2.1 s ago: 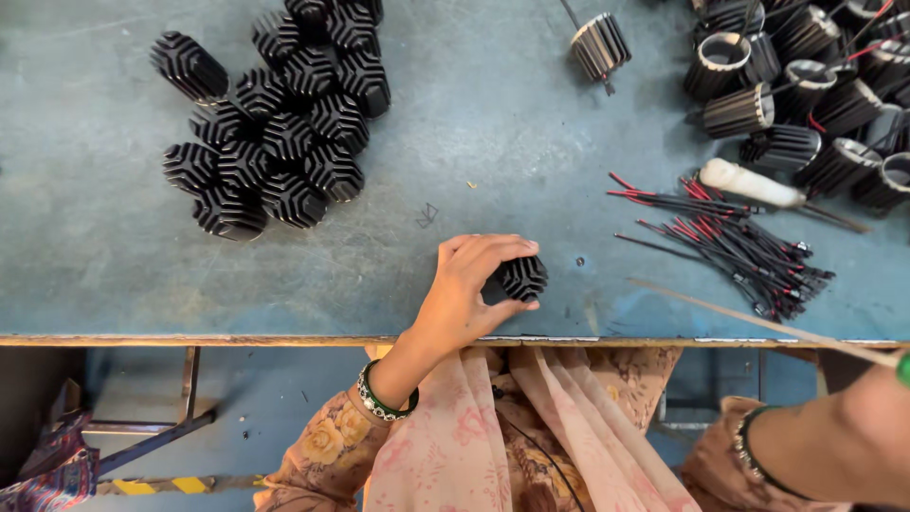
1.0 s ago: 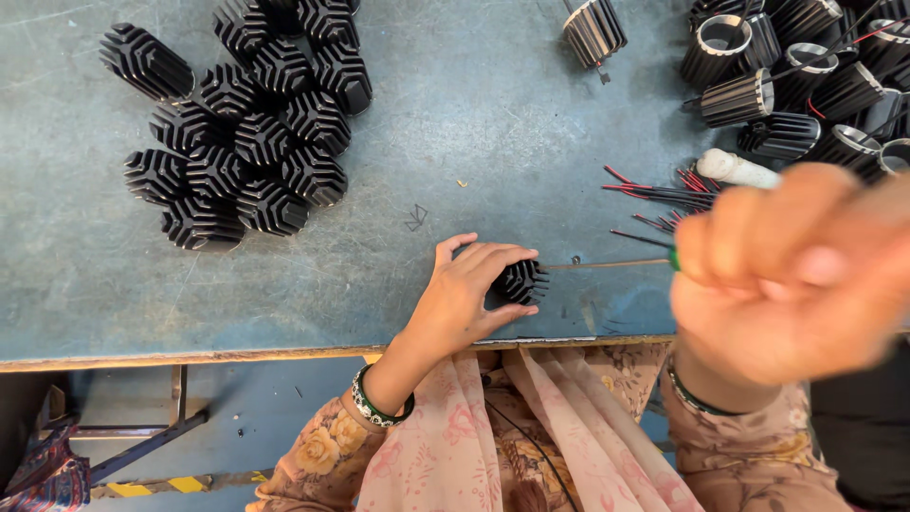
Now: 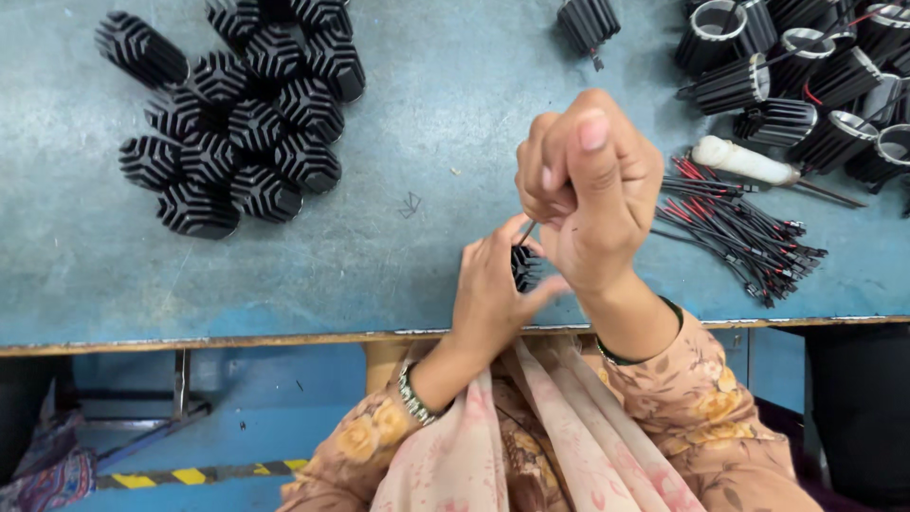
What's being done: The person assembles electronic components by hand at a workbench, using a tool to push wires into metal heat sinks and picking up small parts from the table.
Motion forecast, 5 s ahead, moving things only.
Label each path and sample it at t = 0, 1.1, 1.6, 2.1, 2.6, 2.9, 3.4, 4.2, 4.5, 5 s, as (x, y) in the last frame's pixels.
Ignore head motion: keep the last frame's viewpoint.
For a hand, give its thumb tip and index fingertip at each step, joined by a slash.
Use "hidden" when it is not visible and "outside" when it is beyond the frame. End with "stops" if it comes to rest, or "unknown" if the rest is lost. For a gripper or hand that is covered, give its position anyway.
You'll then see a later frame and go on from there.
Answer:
black finned cylindrical heat sink: (523, 266) hidden (495, 273) (505, 274) (496, 277) (499, 280) (497, 285) (495, 275) (494, 271) (495, 285)
green-handled long screwdriver: (529, 230) hidden (582, 296) (552, 310) (525, 321) (557, 307) (577, 337) hidden hidden (582, 339)
left hand: (562, 295)/(527, 218) (530, 296)/(520, 255) (501, 306)/(525, 253) (523, 283)/(506, 239) (527, 308)/(509, 256) (526, 315)/(511, 259) (524, 323)/(512, 270) (512, 308)/(503, 273) (514, 315)/(506, 271) (519, 316)/(512, 271)
right hand: (606, 140)/(570, 194) (510, 343)/(548, 332) (726, 289)/(681, 330) (588, 233)/(573, 278) (595, 453)/(624, 426) (689, 376)/(672, 392) (741, 430)/(687, 430) (428, 238)/(473, 293) (554, 324)/(551, 354) (753, 438)/(685, 430)

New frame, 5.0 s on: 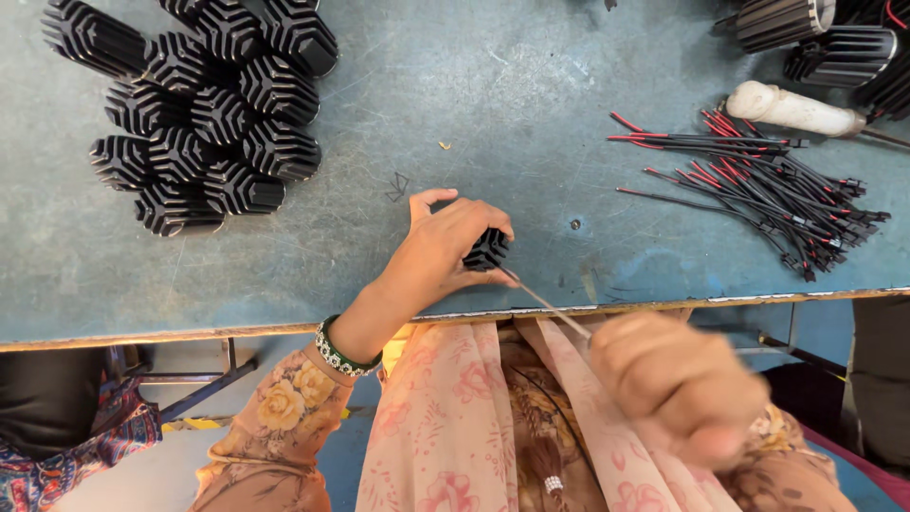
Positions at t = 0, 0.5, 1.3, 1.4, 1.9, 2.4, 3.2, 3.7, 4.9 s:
black finned cylindrical heat sink: (485, 249) (469, 263) (472, 252) (472, 252) (471, 252) (465, 250) (475, 238) stops
green-handled long screwdriver: (563, 317) (544, 332) (513, 357) (515, 357) (764, 354) (592, 339) hidden hidden (444, 270)
left hand: (513, 282)/(503, 232) (507, 263)/(502, 233) (489, 307)/(494, 247) (490, 306)/(494, 246) (482, 295)/(492, 227) (467, 280)/(485, 229) (507, 249)/(498, 217) (505, 243)/(479, 202) (496, 266)/(493, 230)
right hand: (745, 446)/(678, 419) (456, 195)/(483, 258) outside/(598, 483) outside/(598, 481) outside/(892, 446) outside/(768, 466) (446, 278)/(491, 321) (518, 271)/(494, 243) (441, 152)/(482, 223)

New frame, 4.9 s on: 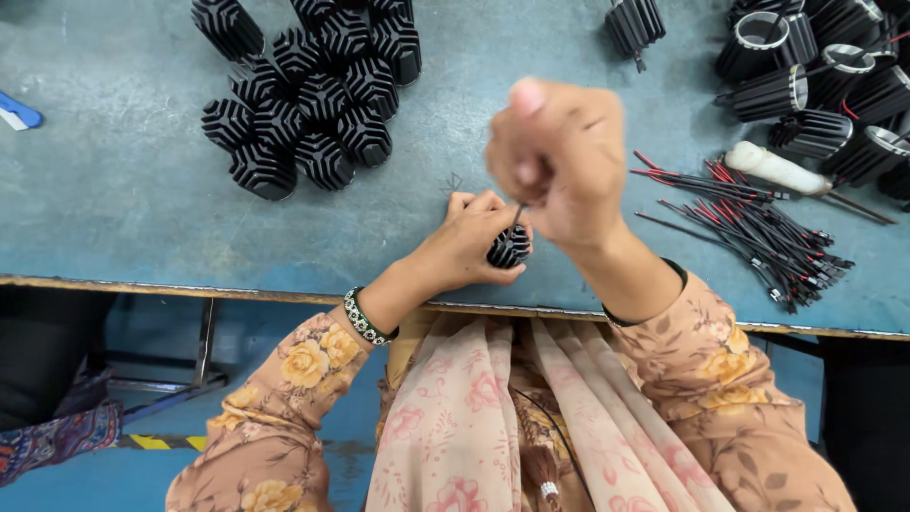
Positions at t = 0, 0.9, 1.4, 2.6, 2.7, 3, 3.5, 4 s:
green-handled long screwdriver: (519, 215) (825, 252) (644, 306) (665, 288) (680, 285) (671, 268) (656, 303) (673, 279)
left hand: (519, 273)/(522, 239) (517, 282)/(525, 234) (529, 279)/(513, 213) (520, 277)/(525, 222) (520, 275)/(525, 225) (515, 277)/(523, 229) stops
right hand: (544, 113)/(549, 187) outside/(863, 369) outside/(834, 390) (871, 421)/(775, 427) (864, 419)/(790, 426) (841, 394)/(772, 407) (837, 437)/(751, 433) (788, 400)/(705, 403)

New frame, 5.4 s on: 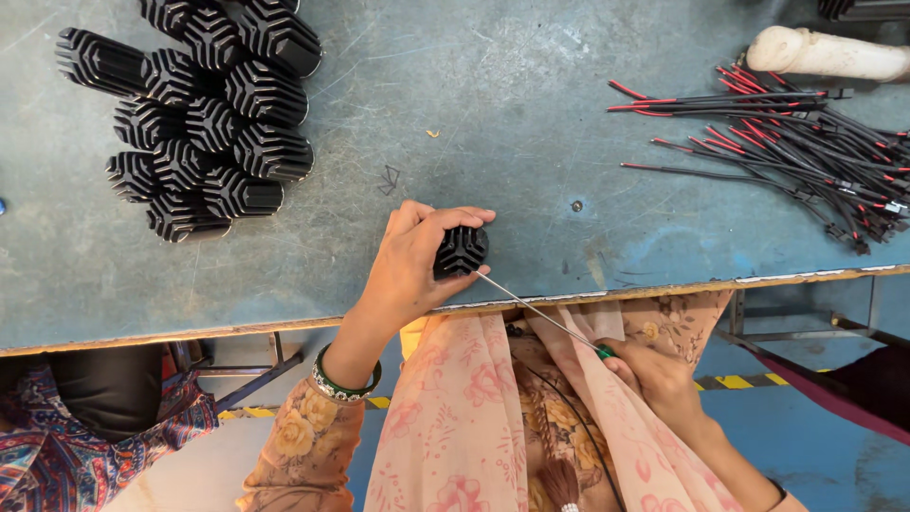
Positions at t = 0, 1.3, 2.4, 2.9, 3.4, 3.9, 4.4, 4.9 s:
black finned cylindrical heat sink: (459, 249) (461, 242) (468, 225) (432, 220) (474, 229) (480, 237) (487, 241) (491, 248)
green-handled long screwdriver: (557, 324) (546, 305) (437, 36) stops
red and black wire with connector: hidden hidden (730, 137) (679, 176) (588, 228) (560, 233) (520, 244) (485, 222)
left hand: (485, 272)/(477, 220) (486, 265)/(474, 207) (480, 255)/(472, 193) (464, 255)/(433, 181) (441, 218)/(474, 196) (451, 219)/(485, 204) (460, 220)/(492, 206) (479, 232)/(493, 201)
right hand: (610, 362)/(610, 344) (596, 337)/(585, 336) (748, 148)/(753, 131) (712, 183)/(717, 183) (644, 207)/(629, 232) (612, 217)/(581, 230) (560, 236)/(543, 250) (527, 274)/(504, 244)

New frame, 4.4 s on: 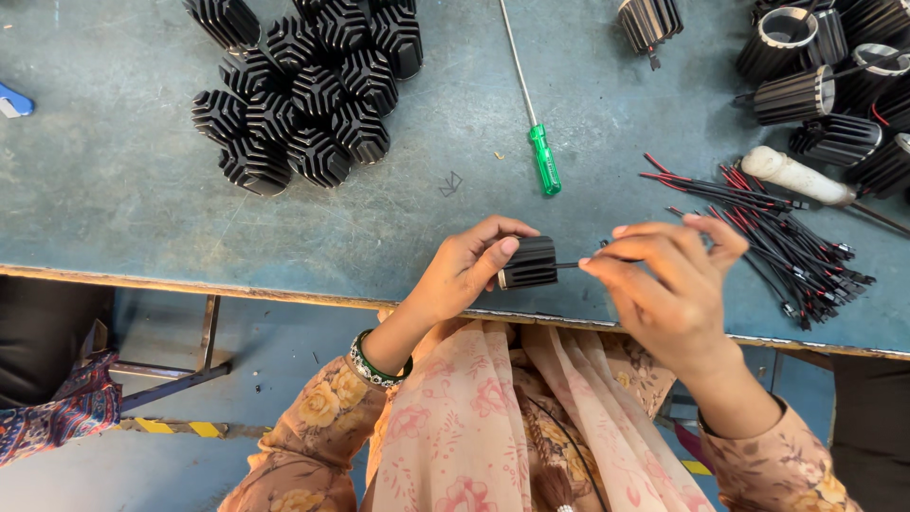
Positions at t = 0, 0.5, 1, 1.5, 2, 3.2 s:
black finned cylindrical heat sink: (526, 263) (533, 268) (565, 250) (594, 256) (623, 242) outside
red and black wire with connector: (570, 265) (540, 243) (513, 223) (563, 218) hidden outside
left hand: (514, 239)/(532, 238) (522, 254)/(529, 235) (534, 240)/(537, 231) (588, 233)/(587, 225) (640, 253)/(645, 239) (538, 245)/(544, 219)
right hand: (603, 264)/(592, 271) (564, 293)/(560, 261) (555, 281)/(579, 223) (569, 287)/(606, 228) (606, 290)/(648, 241) outside

